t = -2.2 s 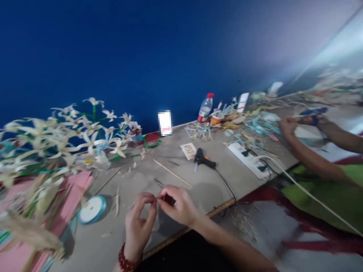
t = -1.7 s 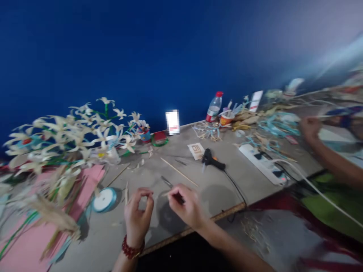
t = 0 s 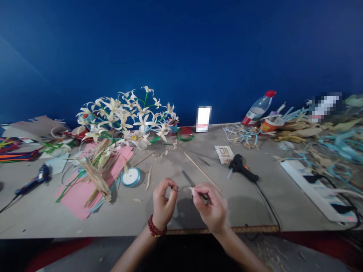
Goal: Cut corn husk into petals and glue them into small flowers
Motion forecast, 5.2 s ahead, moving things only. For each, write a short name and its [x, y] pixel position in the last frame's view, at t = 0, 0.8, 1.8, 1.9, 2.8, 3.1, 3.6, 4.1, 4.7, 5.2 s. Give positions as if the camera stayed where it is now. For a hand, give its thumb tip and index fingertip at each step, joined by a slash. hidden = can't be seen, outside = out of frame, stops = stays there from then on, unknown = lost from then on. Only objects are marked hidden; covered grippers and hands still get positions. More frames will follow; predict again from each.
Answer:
small corn husk petal: [190, 189] [187, 189] [198, 187] [191, 187] [190, 184] [184, 189] [184, 188] [196, 186] [176, 197] [179, 194]
left hand: [175, 188]/[178, 192] [181, 190]/[186, 191] [179, 195]/[182, 200] [179, 195]/[183, 199] [177, 195]/[180, 200] [177, 195]/[181, 200] [175, 195]/[179, 201] [174, 194]/[177, 199] [178, 197]/[172, 211] [175, 196]/[180, 191]
right hand: [196, 190]/[194, 193] [192, 192]/[191, 195] [199, 186]/[197, 186] [196, 190]/[192, 186] [194, 187]/[191, 186] [190, 189]/[189, 193] [191, 187]/[190, 191] [197, 185]/[195, 188] [179, 195]/[180, 200] [180, 192]/[184, 198]

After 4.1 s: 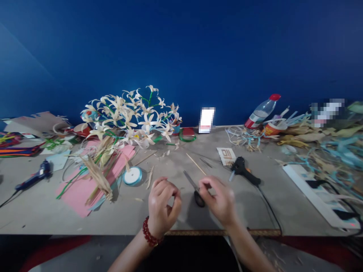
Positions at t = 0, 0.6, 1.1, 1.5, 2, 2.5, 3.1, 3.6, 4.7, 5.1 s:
small corn husk petal: [200, 187] [179, 197] [182, 194] stops
left hand: [178, 194]/[181, 200] [181, 197]/[175, 211] [178, 196]/[184, 192] [177, 195]/[182, 194] [176, 193]/[181, 192] [177, 195]/[182, 194] [176, 195]/[182, 195] [176, 196]/[181, 196] [176, 195]/[180, 193] [178, 198]/[182, 198]
right hand: [200, 186]/[199, 189] [183, 196]/[183, 201] [184, 193]/[187, 199] [186, 196]/[186, 202] [195, 195]/[194, 201] [184, 196]/[187, 200] [184, 195]/[186, 200] [184, 199]/[187, 200] [186, 200]/[181, 198] [188, 201]/[181, 200]

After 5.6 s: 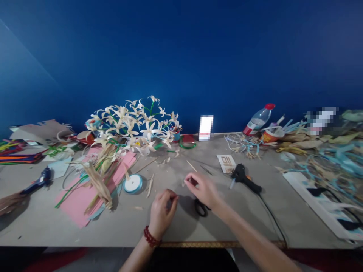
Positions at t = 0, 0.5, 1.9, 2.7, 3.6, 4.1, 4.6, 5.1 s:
small corn husk petal: [184, 184] [177, 156] [177, 154] [177, 154] hidden hidden hidden hidden
narrow corn husk strip: [150, 186] [150, 186] [150, 186] [151, 181] [163, 188] [172, 211] [170, 187] [170, 182]
left hand: [175, 197]/[177, 200] [175, 198]/[177, 202] [127, 172]/[123, 169] [150, 183]/[148, 186] [162, 193]/[162, 186] [177, 212]/[174, 211] [175, 192]/[173, 194] [176, 187]/[172, 188]
right hand: [187, 180]/[186, 183] [180, 159]/[176, 157] [199, 202]/[196, 202] [200, 202]/[196, 203] [183, 209]/[181, 207] [174, 212]/[176, 217] [202, 209]/[204, 203] [206, 205]/[208, 205]

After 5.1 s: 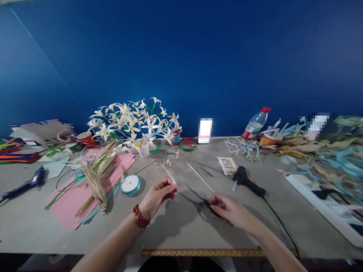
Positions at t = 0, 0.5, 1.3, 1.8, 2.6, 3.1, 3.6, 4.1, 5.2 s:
black-handled scissors: [204, 202] [184, 204] [184, 205] [191, 217] [189, 215] [190, 217] [191, 216] [193, 196] [191, 196]
narrow corn husk strip: [170, 178] [165, 176] [166, 179] [176, 186] [175, 186] [176, 187] [177, 187] [182, 204] [174, 194]
left hand: [176, 185]/[172, 187] [170, 181]/[168, 184] [170, 184]/[167, 188] [181, 200]/[177, 203] [180, 201]/[176, 203] [180, 203]/[176, 204] [181, 202]/[176, 203] [183, 205]/[178, 206] [174, 189]/[172, 192]
right hand: [208, 206]/[210, 208] [184, 216]/[185, 213] [181, 213]/[190, 218] [185, 228]/[195, 228] [185, 224]/[196, 228] [186, 228]/[196, 228] [189, 226]/[200, 230] [185, 209]/[188, 201] [183, 202]/[190, 202]

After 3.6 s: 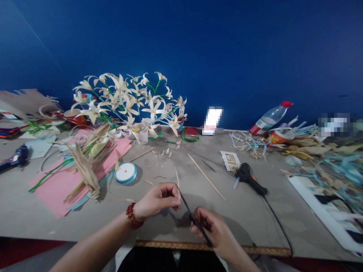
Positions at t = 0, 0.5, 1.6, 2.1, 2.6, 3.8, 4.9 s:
black-handled scissors: [191, 213] [196, 193] [194, 194] [191, 209] [191, 209] [194, 193] [187, 211]
narrow corn husk strip: [178, 182] [182, 200] [174, 189] [171, 186] [171, 186] [180, 194] [178, 194]
left hand: [183, 202]/[177, 201] [185, 205]/[179, 204] [175, 186]/[173, 188] [174, 186]/[170, 188] [174, 186]/[170, 188] [179, 192]/[177, 195] [178, 193]/[174, 198]
right hand: [189, 225]/[199, 228] [186, 206]/[190, 198] [185, 201]/[192, 199] [185, 221]/[197, 217] [186, 220]/[200, 218] [183, 203]/[190, 199] [184, 218]/[195, 222]

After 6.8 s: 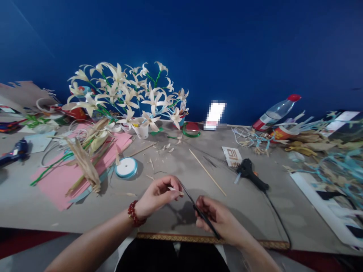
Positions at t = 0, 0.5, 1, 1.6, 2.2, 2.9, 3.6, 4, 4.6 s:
black-handled scissors: [196, 208] [196, 210] [196, 210] [197, 210] [190, 204] [188, 202] [187, 202] [195, 198] [196, 188]
left hand: [180, 193]/[178, 192] [181, 194]/[180, 193] [181, 194]/[181, 193] [181, 195]/[181, 193] [178, 186]/[176, 191] [177, 185]/[175, 190] [177, 185]/[175, 189] [177, 184]/[175, 187] [181, 188]/[178, 190]
right hand: [192, 223]/[203, 215] [192, 223]/[201, 216] [191, 227]/[202, 217] [191, 226]/[203, 216] [189, 214]/[193, 216] [186, 213]/[188, 214] [186, 214]/[188, 213] [190, 206]/[197, 211] [207, 198]/[210, 196]

